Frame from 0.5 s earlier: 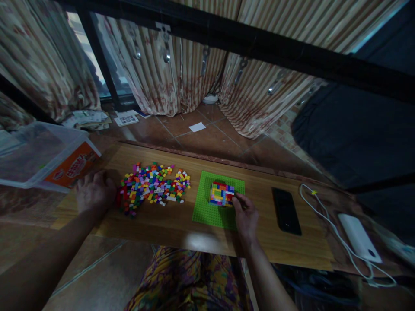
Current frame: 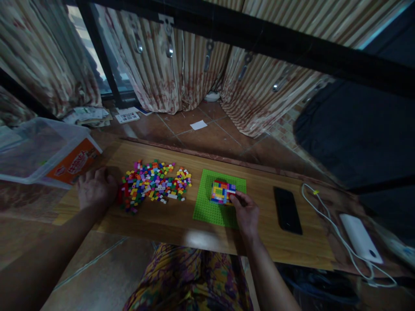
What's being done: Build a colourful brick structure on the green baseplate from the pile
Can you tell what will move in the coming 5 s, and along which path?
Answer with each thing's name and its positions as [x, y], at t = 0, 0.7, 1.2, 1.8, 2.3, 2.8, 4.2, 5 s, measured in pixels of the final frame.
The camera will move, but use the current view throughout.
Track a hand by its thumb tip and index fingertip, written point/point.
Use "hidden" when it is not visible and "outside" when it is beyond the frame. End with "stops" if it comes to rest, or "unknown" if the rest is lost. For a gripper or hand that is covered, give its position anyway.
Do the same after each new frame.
small white brick: [164, 201] [164, 201] [164, 201] [165, 204] [200, 204] [235, 203] [237, 195] [231, 194]
right hand: [232, 196]/[233, 192] [231, 195]/[232, 192] [229, 202]/[227, 198] [167, 208]/[166, 206] [169, 210]/[166, 214] [236, 207]/[234, 205] [237, 198]/[237, 197] [232, 196]/[233, 195]

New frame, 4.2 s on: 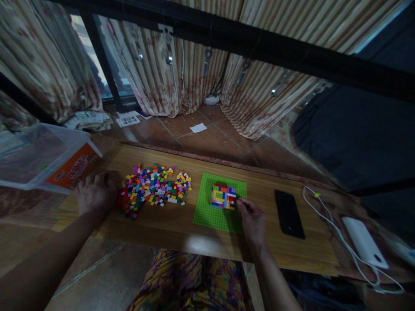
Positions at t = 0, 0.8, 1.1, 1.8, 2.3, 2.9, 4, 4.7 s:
small cream brick: [183, 204] [183, 204] [183, 204] [183, 204] [182, 205] hidden [235, 203] [233, 204]
right hand: [238, 202]/[238, 201] [233, 200]/[234, 198] [232, 199]/[233, 197] [213, 214]/[212, 210] [184, 206]/[180, 205] [188, 217]/[183, 220] [236, 203]/[235, 203] [234, 203]/[235, 202]

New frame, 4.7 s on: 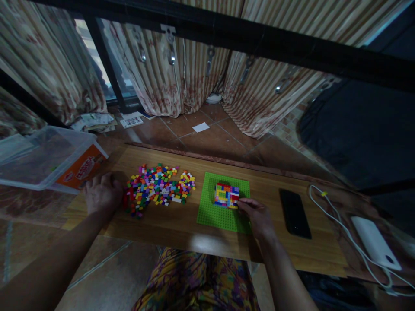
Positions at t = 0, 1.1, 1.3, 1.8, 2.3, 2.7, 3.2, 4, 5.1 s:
long white brick: [176, 200] [176, 200] [176, 200] [175, 201] [176, 203] [178, 208] [176, 217] stops
right hand: [238, 202]/[239, 201] [219, 219]/[217, 220] [194, 222]/[190, 223] [176, 203]/[174, 201] [178, 206]/[173, 200] [181, 210]/[176, 205] [183, 219]/[180, 211] [187, 212]/[183, 215] [209, 225]/[204, 225]

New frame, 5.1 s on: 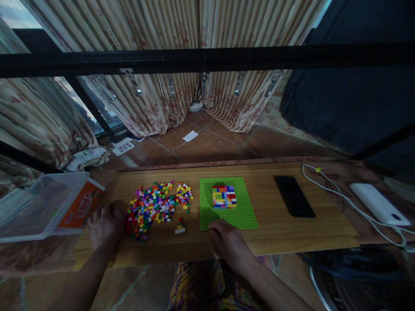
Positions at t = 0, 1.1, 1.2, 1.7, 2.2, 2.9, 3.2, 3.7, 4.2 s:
small dark green brick: [189, 211] [189, 211] [189, 211] [189, 211] [189, 211] [188, 212] [191, 219] [221, 203] [222, 202]
right hand: [213, 230]/[208, 232] [227, 203]/[224, 203] [227, 203]/[224, 203] [226, 204]/[221, 205] [224, 219]/[218, 215] [189, 213]/[186, 216] [193, 217]/[189, 220] [223, 204]/[220, 205] [224, 202]/[221, 205]

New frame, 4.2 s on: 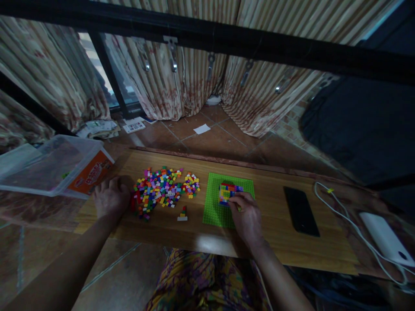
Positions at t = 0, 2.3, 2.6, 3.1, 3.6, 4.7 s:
right hand: [232, 201]/[228, 202] [219, 220]/[210, 214] [198, 198]/[192, 197] [197, 201]/[191, 195] [231, 224]/[225, 219] [241, 205]/[235, 201]

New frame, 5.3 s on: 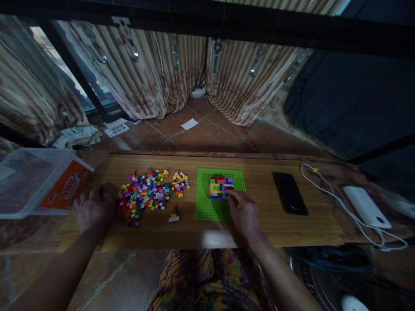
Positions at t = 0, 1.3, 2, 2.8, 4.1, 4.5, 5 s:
small orange brick: [180, 195] [180, 195] [180, 195] [179, 196] [233, 197] [225, 198] [230, 195]
right hand: [231, 196]/[224, 192] [227, 190]/[230, 187] [236, 192]/[235, 187] [178, 197]/[179, 193] [235, 199]/[232, 196] [228, 201]/[223, 199] [234, 197]/[229, 194]

